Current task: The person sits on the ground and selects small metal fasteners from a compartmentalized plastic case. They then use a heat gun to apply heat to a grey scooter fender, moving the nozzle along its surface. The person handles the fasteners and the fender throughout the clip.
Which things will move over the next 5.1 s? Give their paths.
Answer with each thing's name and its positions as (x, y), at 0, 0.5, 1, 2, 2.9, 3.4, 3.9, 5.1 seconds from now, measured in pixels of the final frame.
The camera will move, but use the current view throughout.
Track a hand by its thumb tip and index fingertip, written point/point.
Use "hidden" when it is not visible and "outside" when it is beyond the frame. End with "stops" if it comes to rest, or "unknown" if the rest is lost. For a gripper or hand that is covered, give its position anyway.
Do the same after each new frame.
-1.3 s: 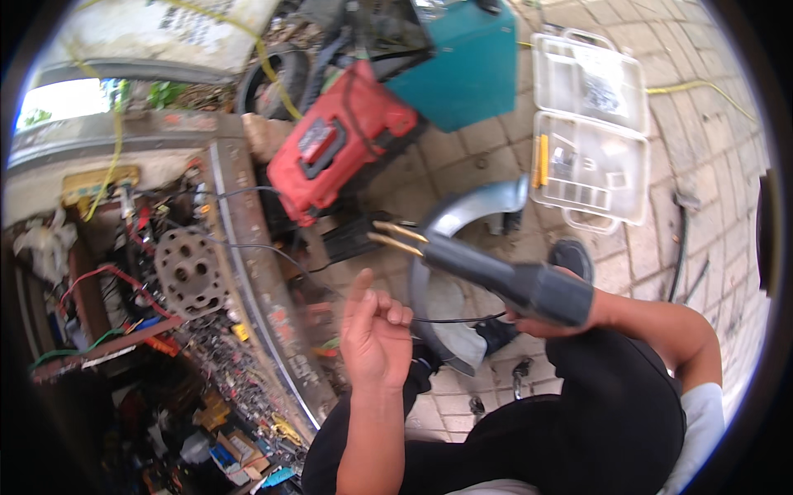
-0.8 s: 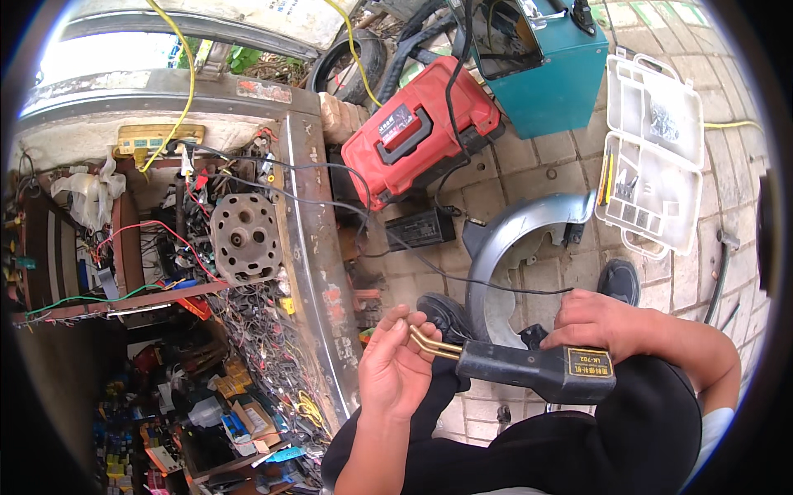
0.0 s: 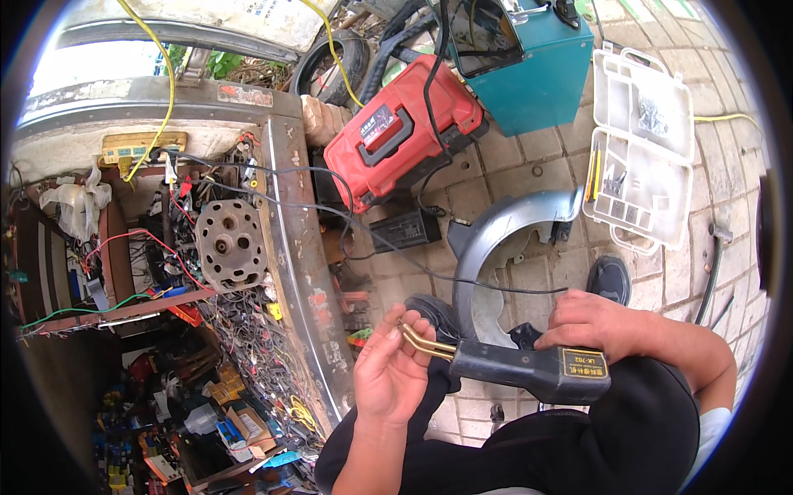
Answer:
black heat gun with brass prongs: (527, 369) (543, 355) (549, 333) (531, 307) (568, 253) (512, 255) (494, 240) (566, 308)
grey scooter fender: (473, 254) (473, 254) (473, 254) (473, 254) (472, 246) (471, 232) stops
left hand: (389, 332)/(395, 306) (392, 343)/(399, 317) (405, 336)/(410, 305) (432, 281)/(416, 254) (469, 242)/(437, 212) (473, 236)/(448, 216) (515, 251)/(492, 237) (561, 341)/(567, 305)
right hand: (564, 363)/(539, 346) (577, 371)/(550, 345) (572, 379)/(557, 363) (548, 355)/(541, 323) (554, 314)/(552, 284) (510, 298)/(516, 275) (498, 292)/(505, 266) (573, 339)/(552, 268)

